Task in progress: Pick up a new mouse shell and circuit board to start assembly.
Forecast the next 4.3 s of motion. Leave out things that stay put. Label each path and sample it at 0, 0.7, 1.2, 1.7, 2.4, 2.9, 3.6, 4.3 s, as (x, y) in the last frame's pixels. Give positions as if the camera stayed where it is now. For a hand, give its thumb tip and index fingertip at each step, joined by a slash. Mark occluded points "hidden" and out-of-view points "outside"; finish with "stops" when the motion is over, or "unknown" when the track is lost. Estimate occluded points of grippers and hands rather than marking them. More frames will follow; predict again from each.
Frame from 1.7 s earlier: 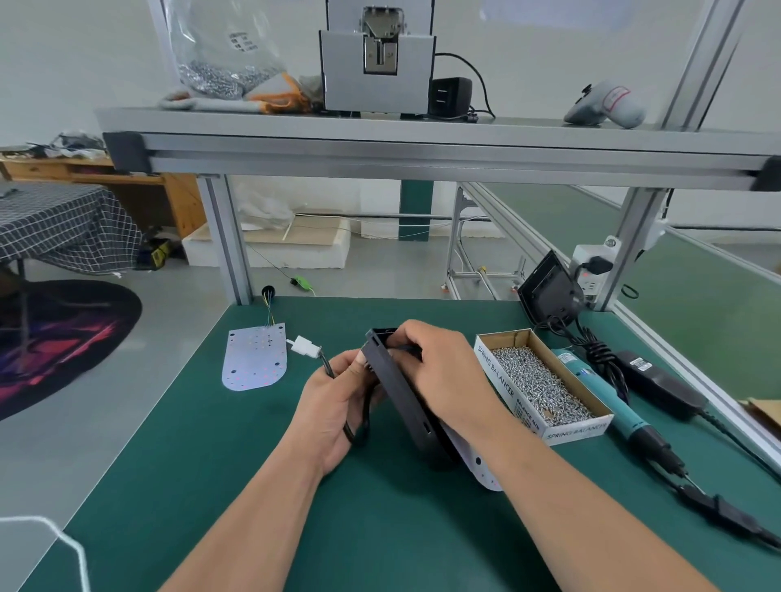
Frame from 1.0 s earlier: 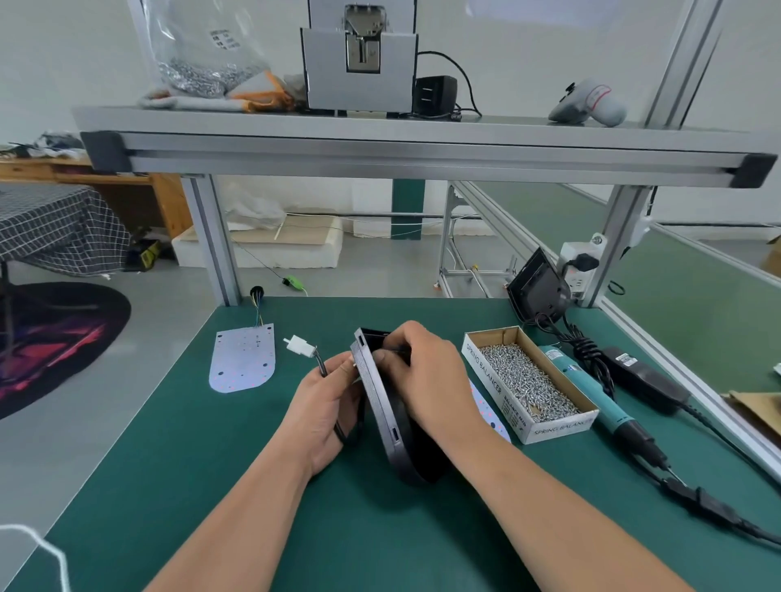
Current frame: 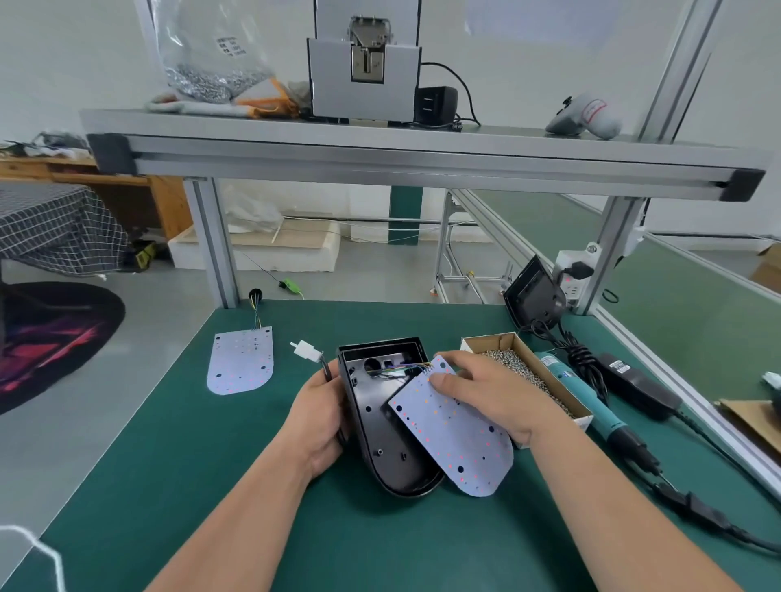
black plastic shell: (387, 417) (409, 421) (416, 414) (409, 415) (417, 417) (413, 414) (403, 421) (397, 407)
white LED circuit board: (451, 427) (467, 436) (470, 432) (463, 434) (433, 420) (430, 422) (423, 435) (417, 417)
black cable with white connector: (307, 352) (326, 353) (327, 358) (293, 415) stops
left hand: (369, 380)/(382, 366) (364, 374)/(352, 371) (339, 370)/(327, 399) (355, 349)/(362, 330) (407, 383)/(383, 351) (395, 380)/(388, 353) (397, 373)/(390, 351) (397, 377)/(376, 348)
right hand: (430, 374)/(428, 360) (452, 381)/(439, 357) (454, 378)/(447, 372) (446, 378)/(444, 379) (456, 356)/(456, 339) (457, 366)/(440, 342) (415, 380)/(412, 380) (453, 347)/(447, 364)

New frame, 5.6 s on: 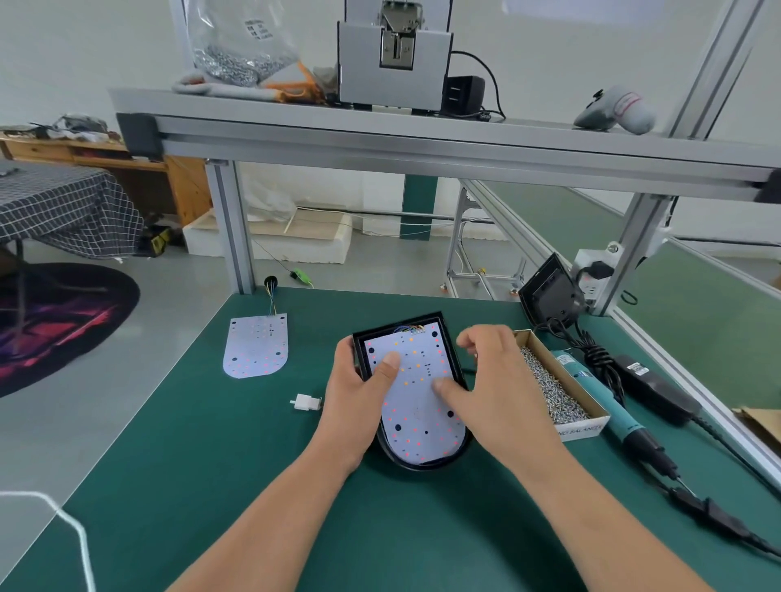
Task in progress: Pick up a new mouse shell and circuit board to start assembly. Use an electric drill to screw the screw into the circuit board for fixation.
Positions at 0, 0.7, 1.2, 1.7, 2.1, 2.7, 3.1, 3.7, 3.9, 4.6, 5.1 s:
black plastic shell: (412, 392) (427, 418) (445, 433) (447, 444) (442, 444) (453, 444) stops
white LED circuit board: (416, 393) (429, 421) (446, 436) (448, 446) (445, 445) (455, 445) (447, 447) stops
teal electric screwdriver: (615, 413) (615, 413) (615, 413) (615, 413) (617, 406) (650, 381) (684, 371) (681, 371) (681, 370) (661, 368) (603, 362)
left hand: (394, 353)/(385, 338) (411, 379)/(407, 355) (422, 391)/(407, 358) (421, 404)/(416, 388) (421, 392)/(419, 370) (446, 375)/(450, 357) (549, 393)/(547, 399) (541, 399)/(550, 415) (542, 394)/(547, 407) (454, 371)/(462, 368) (428, 360)/(429, 361)
right hand: (439, 382)/(457, 354) (441, 378)/(443, 363) (448, 394)/(460, 368) (559, 337)/(551, 342) (615, 430)/(608, 412) (629, 387)/(618, 394) (626, 377)/(618, 360) (628, 375)/(623, 362) (633, 376)/(624, 361) (631, 349)/(609, 350) (564, 327)/(564, 329)

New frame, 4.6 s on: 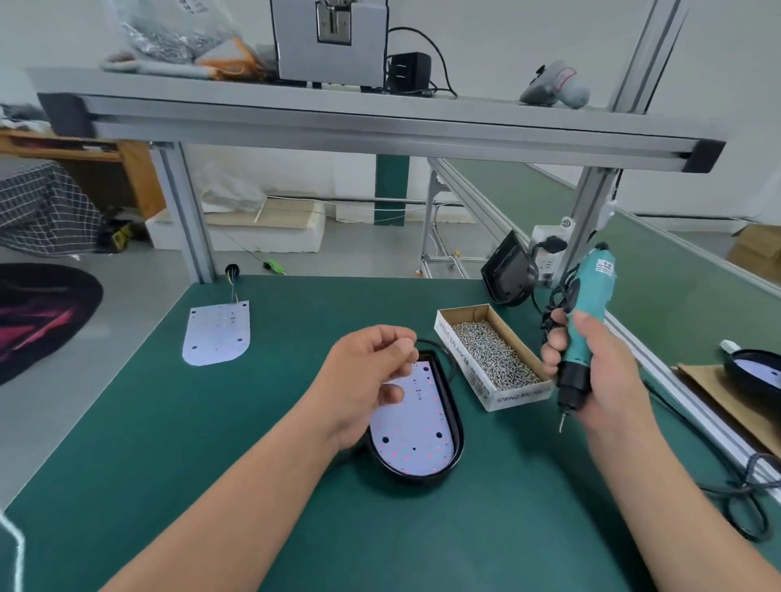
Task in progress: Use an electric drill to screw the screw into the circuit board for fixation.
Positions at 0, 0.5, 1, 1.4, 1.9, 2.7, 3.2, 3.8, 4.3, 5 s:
black plastic shell: (414, 416) (414, 416) (414, 416) (414, 416) (401, 421) (400, 433) (399, 432) (403, 438) stops
white LED circuit board: (412, 419) (412, 419) (412, 419) (412, 419) (412, 419) (396, 436) stops
teal electric screwdriver: (587, 327) (525, 321) (504, 330) (479, 349) (460, 364) (450, 367) (456, 364) (518, 330) (529, 329) (519, 333)
small silver screw: hidden (377, 336) hidden hidden hidden hidden hidden hidden (402, 390) (404, 398)
left hand: (407, 345)/(415, 342) (378, 335)/(380, 336) (393, 361)/(398, 359) (370, 346)/(367, 357) (337, 435)/(331, 440) (331, 399)/(326, 408) (336, 370)/(332, 378) (380, 377)/(389, 366) (391, 391)/(407, 387) (394, 401)/(410, 394)
right hand: (572, 314)/(553, 317) (505, 296)/(506, 298) (496, 295)/(495, 304) (473, 310)/(461, 318) (433, 344)/(429, 344) (424, 361)/(426, 359) (428, 351)/(428, 348) (509, 292)/(498, 296) (516, 290)/(514, 293) (501, 299)/(504, 303)

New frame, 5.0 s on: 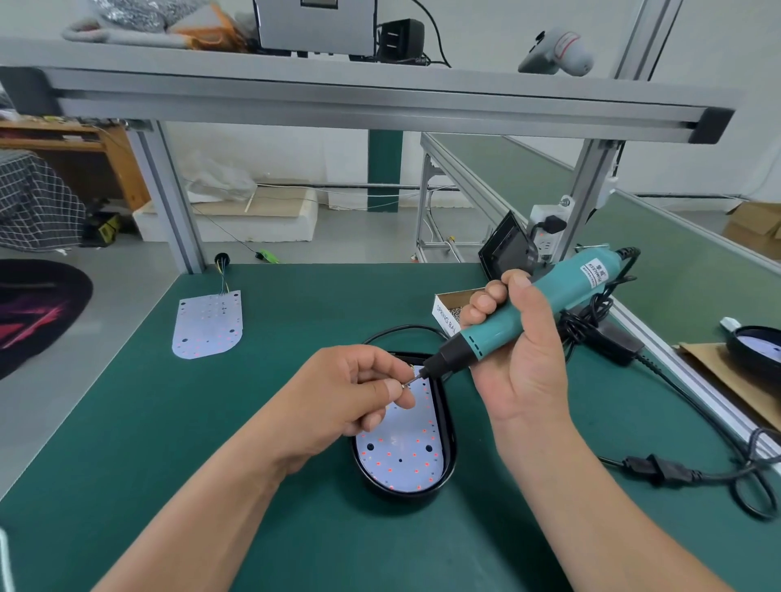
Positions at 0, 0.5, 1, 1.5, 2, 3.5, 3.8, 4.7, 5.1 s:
teal electric screwdriver: (527, 311) (520, 314) (521, 316) (489, 326) (471, 332) (479, 333) (511, 318) (544, 311) (543, 311)
small silver screw: (404, 385) (405, 386) (404, 389) (409, 440) (399, 460) (396, 463) hidden hidden hidden
left hand: (394, 388)/(410, 380) (395, 389)/(411, 380) (378, 368)/(403, 368) (373, 371)/(346, 340) (369, 388)/(353, 366) (370, 389)/(352, 373) (351, 355)/(339, 353) (390, 361)/(405, 362) (399, 368)/(409, 375)
right hand: (503, 278)/(506, 282) (501, 278)/(496, 286) (502, 279)/(498, 286) (456, 304)/(463, 308) (427, 320)/(435, 317) (432, 352)/(425, 333) (484, 295)/(480, 294) (533, 272)/(529, 281) (543, 265)/(527, 276)

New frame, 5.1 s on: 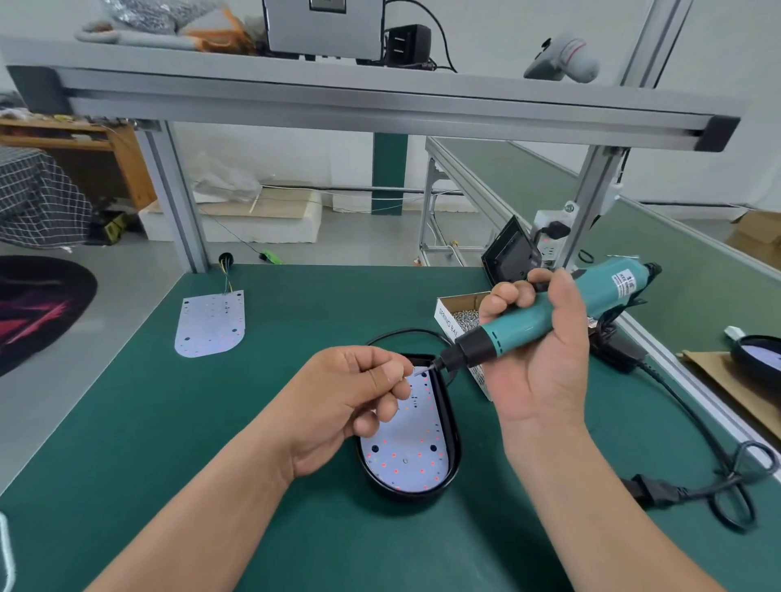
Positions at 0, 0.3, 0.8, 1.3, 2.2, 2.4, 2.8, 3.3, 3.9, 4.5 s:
teal electric screwdriver: (545, 316) (534, 315) (539, 316) (537, 315) (533, 315) (538, 314) (537, 313) (527, 319) (528, 320) (522, 318)
left hand: (400, 370)/(410, 378) (399, 373)/(413, 374) (402, 383)/(405, 375) (400, 388)/(406, 380) stops
right hand: (546, 270)/(530, 281) (531, 274)/(515, 283) (532, 274)/(520, 284) (522, 275)/(514, 285) (523, 274)/(511, 287) (528, 274)/(515, 286) (523, 273)/(510, 286) (524, 275)/(508, 291) (524, 277)/(511, 293) (523, 275)/(503, 294)

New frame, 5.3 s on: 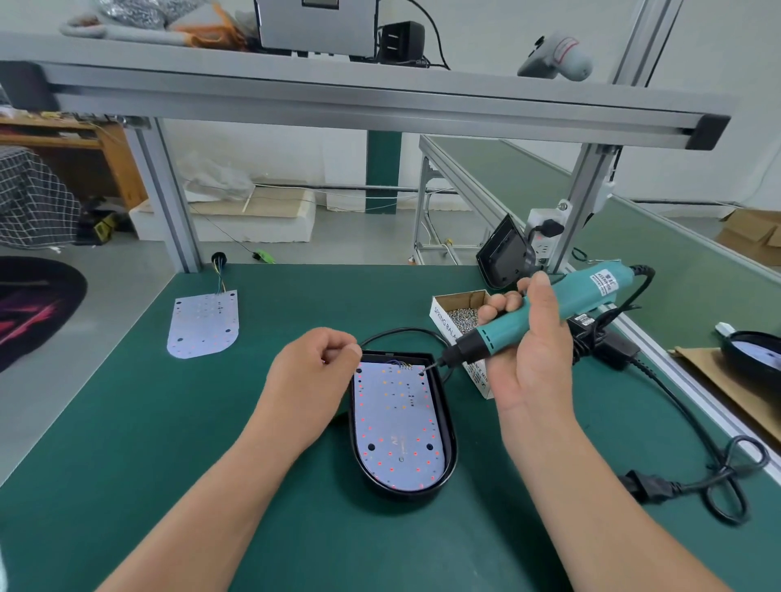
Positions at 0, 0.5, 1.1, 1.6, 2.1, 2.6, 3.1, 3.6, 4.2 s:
teal electric screwdriver: (538, 314) (526, 311) (500, 294) (496, 295) (492, 315) (510, 314) (531, 311) (528, 311) (518, 316)
left hand: (349, 346)/(356, 346) (367, 380)/(355, 342) (364, 388)/(358, 356) (364, 388)/(360, 355) (307, 347)/(320, 325) (372, 339)/(371, 358) (383, 374)/(393, 368) (393, 383)/(397, 375) (384, 379)/(394, 374)
right hand: (529, 275)/(517, 289) (501, 282)/(508, 297) (456, 285)/(463, 292) (451, 289)/(450, 286) (489, 280)/(465, 289) (511, 276)/(491, 286) (538, 268)/(514, 279) (533, 271)/(511, 281) (533, 280)/(502, 289)

